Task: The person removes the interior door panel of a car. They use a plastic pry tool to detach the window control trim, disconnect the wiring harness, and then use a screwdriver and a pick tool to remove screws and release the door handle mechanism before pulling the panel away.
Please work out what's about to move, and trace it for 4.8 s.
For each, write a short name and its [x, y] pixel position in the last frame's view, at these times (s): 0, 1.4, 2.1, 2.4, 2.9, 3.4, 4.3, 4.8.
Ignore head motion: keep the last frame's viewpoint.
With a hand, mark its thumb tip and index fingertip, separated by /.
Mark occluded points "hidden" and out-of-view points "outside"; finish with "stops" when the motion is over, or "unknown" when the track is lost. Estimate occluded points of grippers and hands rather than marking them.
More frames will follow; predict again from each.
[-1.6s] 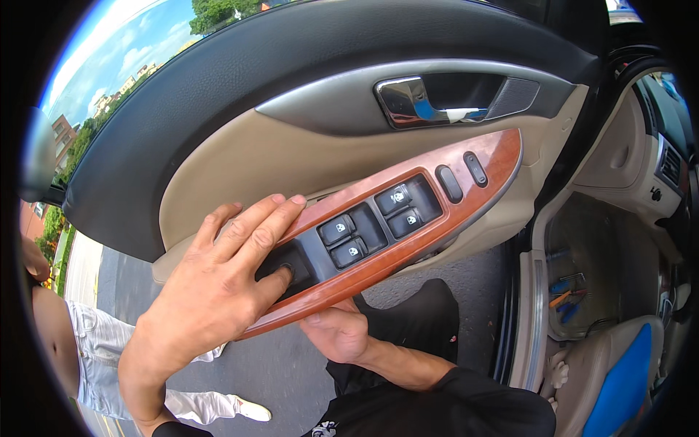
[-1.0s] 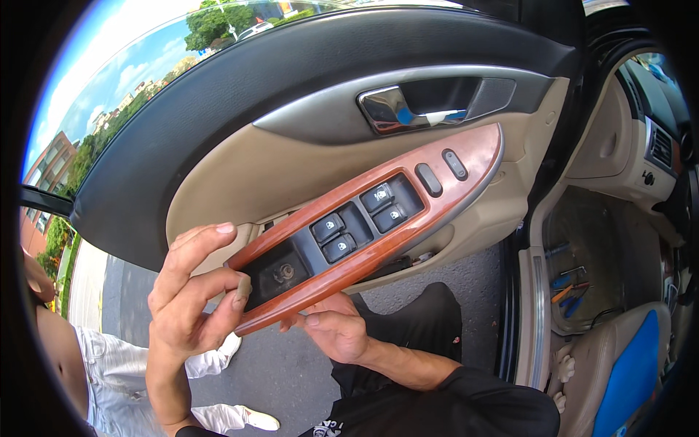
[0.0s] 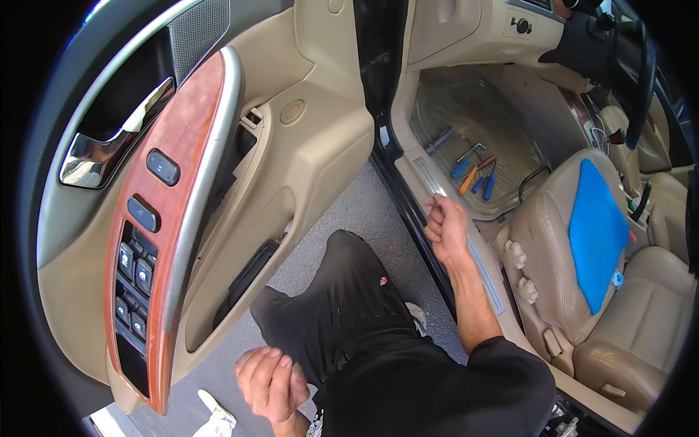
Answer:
wood-grain window switch panel: [153, 235] [230, 294] [254, 316] [276, 324] [283, 333] [255, 347] [253, 366] [261, 367]
large white wiring connector: hidden [168, 363] [168, 363] [168, 363] [168, 363] [168, 363] [193, 368] [217, 353]
left hand: [292, 364]/[285, 358] [252, 358]/[173, 379] [278, 373]/[230, 382] [292, 385]/[257, 387] [326, 398]/[299, 404] [261, 407]/[230, 364] [252, 387]/[228, 352] [241, 398]/[225, 354]
right hand: [437, 195]/[429, 204] [373, 270]/[376, 194] [290, 338]/[239, 329] [337, 318]/[316, 315] [344, 322]/[330, 321] [332, 332]/[315, 337] [196, 334]/[180, 350] [212, 333]/[202, 346]

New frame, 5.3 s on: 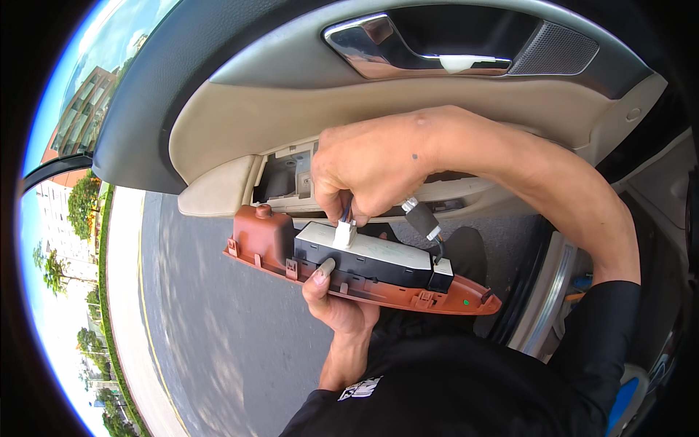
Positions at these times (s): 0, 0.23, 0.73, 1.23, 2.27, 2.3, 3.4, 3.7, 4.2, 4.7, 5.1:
wood-grain window switch panel: [355, 268] [347, 264] [305, 302] [299, 315] [358, 268] [361, 267] [442, 276] [445, 277] [442, 275] stops
large white wiring connector: [345, 232] [346, 231] [343, 212] [347, 177] stops
small white connector on black cable: [410, 204] [410, 204] [410, 204] [410, 204] [396, 225] [397, 224] [421, 216] [419, 215] [420, 215] [422, 215] [418, 221]
left hand: [320, 272]/[325, 227] [319, 271]/[331, 236] [289, 312]/[281, 273] [306, 338]/[264, 277] [350, 297]/[374, 269] [354, 297]/[377, 272] [407, 215]/[413, 206] [407, 216]/[412, 206] [408, 218]/[417, 204] [407, 216]/[415, 205] [404, 211]/[417, 204]
right hand: [361, 215]/[342, 217] [365, 217]/[341, 219] [362, 208]/[342, 202] [382, 213]/[353, 202] [391, 251]/[399, 228] [391, 252]/[401, 229] [423, 239]/[444, 221] [426, 241]/[444, 226] [423, 241]/[439, 226] stops

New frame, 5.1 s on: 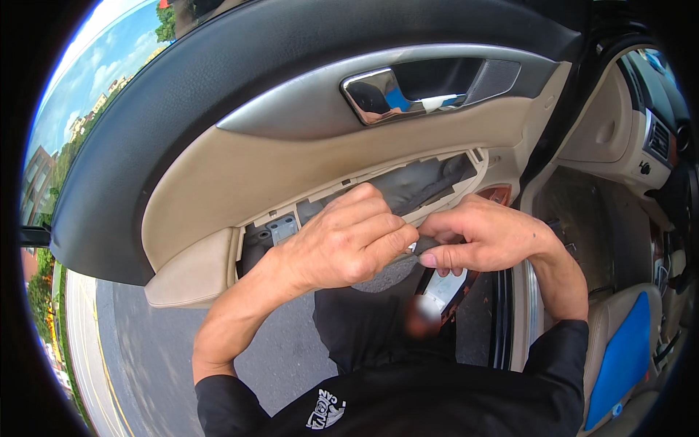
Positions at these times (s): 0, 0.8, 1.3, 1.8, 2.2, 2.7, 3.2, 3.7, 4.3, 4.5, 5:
wood-grain window switch panel: [448, 284] [428, 282] [500, 274] [605, 226] [591, 246] [589, 253] [590, 245] [584, 261] [588, 269] [587, 269] [585, 262]
small white connector on black cable: [412, 248] [408, 251] [402, 261] stops
left hand: [397, 244]/[411, 231] [382, 248]/[401, 239] [374, 242]/[402, 217] [296, 276]/[276, 257] [313, 272]/[280, 254] [317, 273]/[283, 250] [305, 306]/[295, 298] [333, 275]/[294, 250] [332, 275]/[281, 259] [327, 273]/[274, 257] [285, 258]/[257, 252]
right hand: [425, 260]/[426, 250] [413, 259]/[412, 246] [514, 244]/[510, 237] [639, 199]/[636, 204] [614, 260]/[611, 269] [607, 260]/[602, 269] [588, 261]/[602, 259] [581, 278]/[601, 269] [583, 290]/[604, 285] [585, 287]/[604, 284] [572, 282]/[584, 277]

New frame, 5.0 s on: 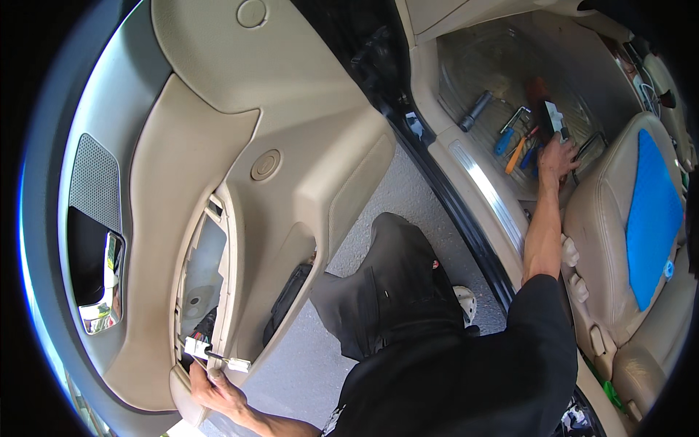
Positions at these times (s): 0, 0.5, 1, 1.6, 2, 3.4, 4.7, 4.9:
left hand: [211, 368]/[208, 359] [199, 360]/[187, 359] [211, 354]/[203, 365] [200, 348]/[176, 352] [192, 349]/[172, 352] [227, 334]/[207, 345] [254, 338]/[220, 356] [256, 338]/[223, 359]
right hand: [547, 148]/[557, 136] [537, 138]/[549, 130] [543, 143]/[553, 133] [535, 136]/[548, 125] [527, 128]/[535, 121] [529, 158]/[531, 149] [522, 163]/[527, 157] [523, 166]/[528, 159]

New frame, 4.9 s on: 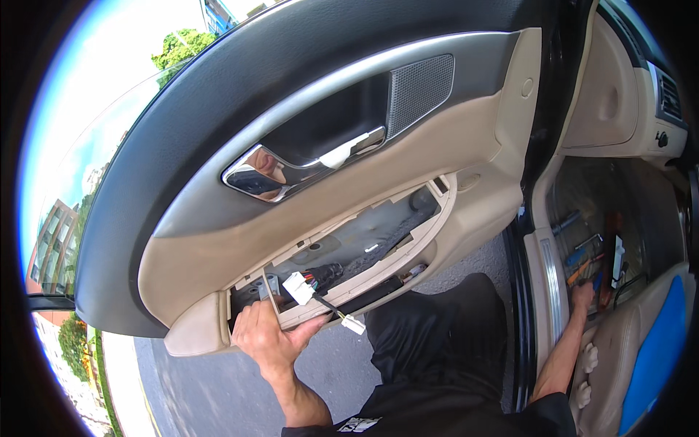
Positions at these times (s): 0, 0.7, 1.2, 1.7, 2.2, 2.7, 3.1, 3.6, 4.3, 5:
chrome door handle lever: [289, 173] [280, 187] [278, 222] [275, 239] [337, 221] [382, 220] [383, 232] [363, 236] [365, 199] [332, 189]
left hand: [330, 313]/[274, 314] [399, 228]/[370, 141] [391, 206]/[386, 173] [429, 272]/[392, 243] [437, 278]/[406, 247] [448, 268]/[406, 265] [453, 274]/[416, 255] [457, 273]/[416, 260] [462, 276]/[414, 269] [443, 282]/[403, 275]

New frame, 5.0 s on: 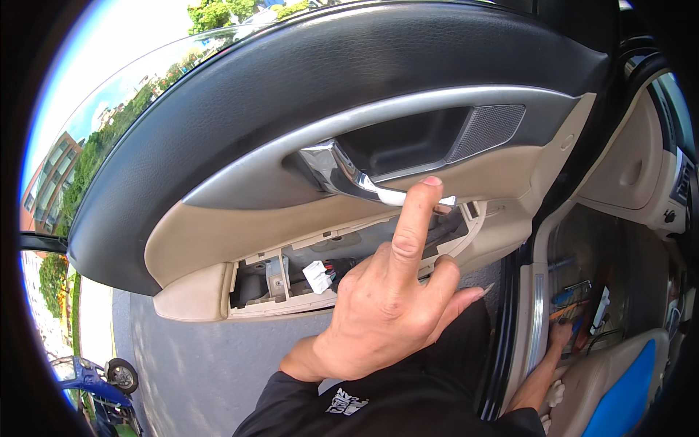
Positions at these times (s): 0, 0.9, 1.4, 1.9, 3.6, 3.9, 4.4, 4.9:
chrome door handle lever: [360, 184] [339, 196] [336, 212] [351, 214] [352, 179] [353, 177] stops
dark blue flat screwdriver: hidden hidden hidden hidden hidden [575, 300] [560, 173] [557, 172]
left hand: [454, 297]/[425, 285] [438, 287]/[415, 280] [447, 310]/[395, 294] [443, 311]/[394, 296] [459, 274]/[432, 259] [447, 238]/[438, 198] [469, 245]/[473, 227] [526, 186]/[537, 175]
right hand: [555, 322]/[561, 320] [552, 325]/[557, 321] [546, 329]/[553, 324] [551, 327]/[558, 325] [557, 317]/[561, 315] [564, 305]/[572, 300] [559, 194]/[563, 176] [559, 189]/[556, 177]

